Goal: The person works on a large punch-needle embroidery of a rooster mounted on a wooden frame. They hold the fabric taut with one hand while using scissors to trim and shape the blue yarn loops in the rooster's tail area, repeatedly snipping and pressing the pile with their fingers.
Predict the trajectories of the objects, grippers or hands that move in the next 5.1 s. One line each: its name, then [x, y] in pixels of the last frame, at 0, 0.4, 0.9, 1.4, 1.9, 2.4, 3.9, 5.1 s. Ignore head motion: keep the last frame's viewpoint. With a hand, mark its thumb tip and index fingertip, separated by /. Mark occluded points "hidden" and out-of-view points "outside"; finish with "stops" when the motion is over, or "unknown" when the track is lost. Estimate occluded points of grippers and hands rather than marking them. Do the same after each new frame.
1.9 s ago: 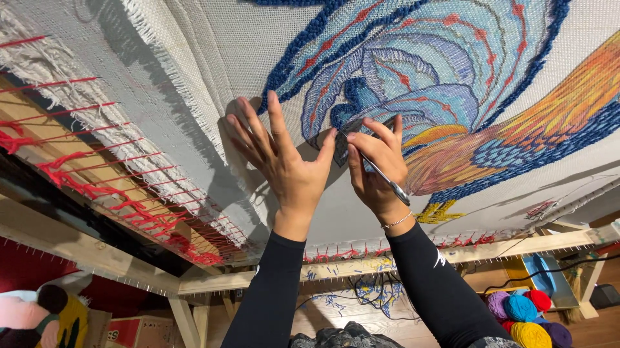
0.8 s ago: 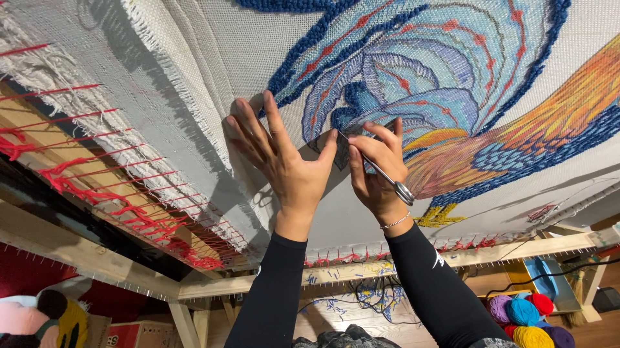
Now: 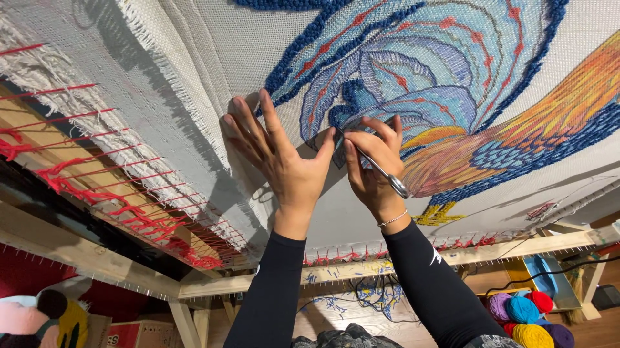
left hand: [332, 129]/[262, 94] [332, 129]/[261, 95] [330, 126]/[258, 95] [331, 125]/[259, 93] [328, 122]/[255, 90] [330, 126]/[256, 92] [324, 123]/[249, 92] [323, 123]/[248, 91]
right hand: [348, 141]/[348, 135] [346, 140]/[345, 134] [348, 138]/[348, 133] [346, 137]/[347, 131] [344, 137]/[344, 132] [347, 137]/[347, 132] [341, 139]/[342, 137] [337, 133]/[339, 131]

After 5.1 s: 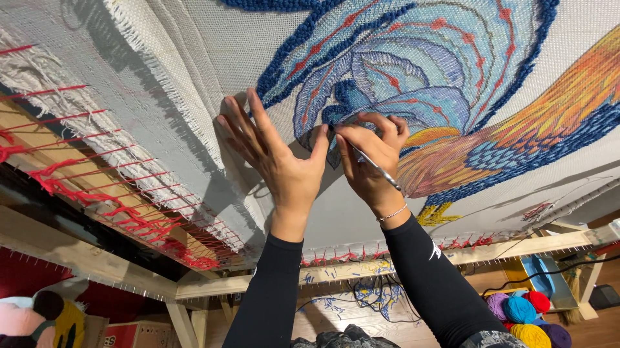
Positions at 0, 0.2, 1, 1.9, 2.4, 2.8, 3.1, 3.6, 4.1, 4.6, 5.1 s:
small silver scissors: [371, 163] [377, 163] [378, 163] [378, 175] [372, 173] [363, 169] [371, 172] [364, 167] [373, 166] [371, 166] [389, 168]
right hand: [339, 135]/[341, 133] [345, 139]/[345, 136] [347, 139]/[346, 136] [348, 149]/[348, 145] [341, 145]/[341, 141] [337, 140]/[336, 133] [338, 143]/[339, 140] [334, 138]/[336, 134] [341, 138]/[341, 136] [339, 140]/[339, 137] [358, 143]/[357, 138]

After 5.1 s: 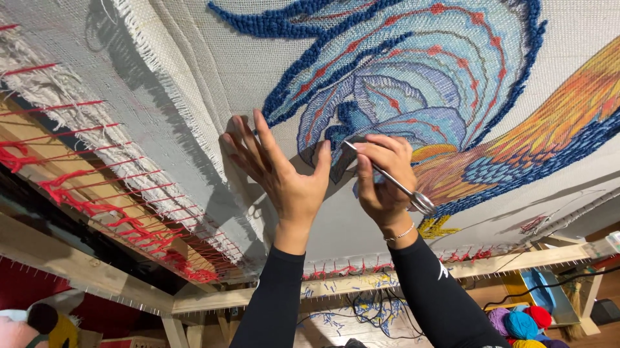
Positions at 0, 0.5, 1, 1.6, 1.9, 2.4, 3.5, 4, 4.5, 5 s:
small silver scissors: [389, 178] [379, 178] [378, 175] [372, 173] [365, 168] [376, 172] [371, 167] [361, 169] [375, 171] [363, 169]
left hand: [326, 141]/[256, 114] [328, 133]/[250, 108] [322, 132]/[247, 108] [323, 133]/[247, 108] [322, 133]/[248, 107] [325, 130]/[250, 104] [324, 127]/[249, 100] [322, 128]/[250, 99] [325, 134]/[247, 105] [318, 133]/[249, 105]
right hand: [359, 154]/[359, 149] [350, 151]/[349, 145] [349, 149]/[348, 144] [343, 144]/[340, 140] [337, 140]/[336, 135] [344, 146]/[343, 142] [339, 139]/[338, 137] [331, 141]/[332, 134] [339, 146]/[341, 142] [334, 142]/[335, 135]

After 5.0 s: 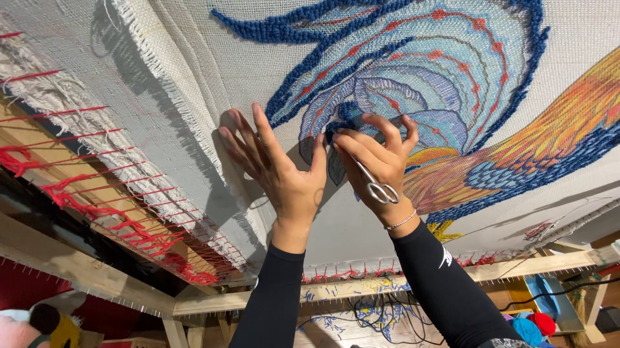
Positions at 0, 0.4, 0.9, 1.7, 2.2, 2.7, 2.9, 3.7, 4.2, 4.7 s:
small silver scissors: [366, 172] [381, 181] [375, 175] [379, 175] [377, 173] [378, 169] [376, 169] [378, 167] [382, 168] [388, 173]
left hand: [321, 135]/[253, 107] [326, 136]/[268, 101] [327, 136]/[269, 100] [331, 134]/[268, 96] [331, 133]/[267, 95] [331, 133]/[266, 95] [331, 128]/[264, 94] [332, 128]/[263, 92] [333, 124]/[262, 89] [329, 129]/[259, 92]
right hand: [338, 144]/[339, 138] [347, 152]/[349, 146] [344, 147]/[346, 142] [347, 149]/[348, 146] [346, 147]/[346, 143] [347, 141]/[348, 138] [343, 140]/[345, 136] [344, 140]/[345, 136] [346, 141]/[348, 138] [356, 146]/[357, 143]

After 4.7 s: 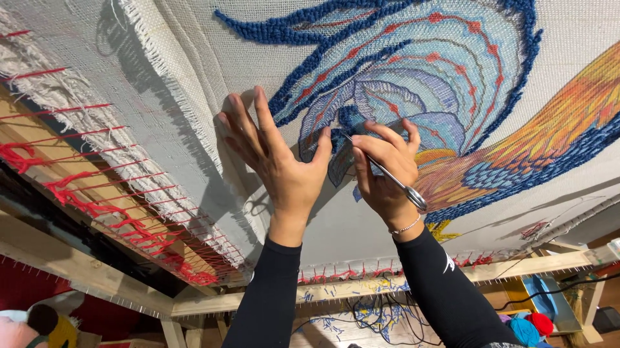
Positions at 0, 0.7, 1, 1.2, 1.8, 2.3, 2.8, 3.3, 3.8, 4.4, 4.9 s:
small silver scissors: [386, 173] [382, 169] [382, 167] [375, 167] [380, 165] [378, 164] [379, 165] [383, 180] [378, 179] [384, 183] [374, 176]
right hand: [354, 147]/[355, 144] [350, 143]/[351, 141] [348, 141]/[351, 138] [343, 139]/[346, 135] [345, 140]/[348, 137] [344, 141]/[347, 139] [347, 141]/[348, 137] [355, 154]/[356, 149] [347, 150]/[347, 147] [354, 155]/[355, 150] [345, 148]/[346, 140]

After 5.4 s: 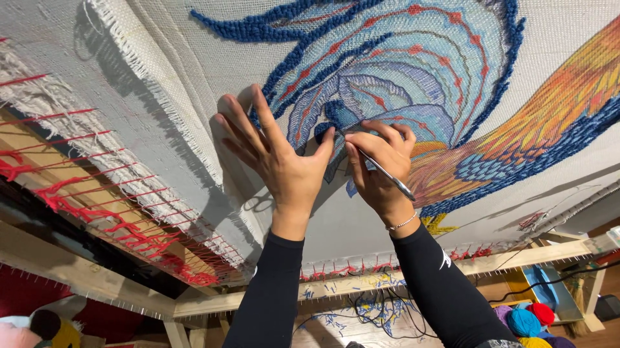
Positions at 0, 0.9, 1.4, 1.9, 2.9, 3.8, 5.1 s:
left hand: [331, 128]/[253, 90] [333, 124]/[249, 89] [326, 127]/[267, 95] [331, 116]/[266, 75] [336, 121]/[269, 73] [335, 121]/[267, 75] [333, 120]/[263, 74]

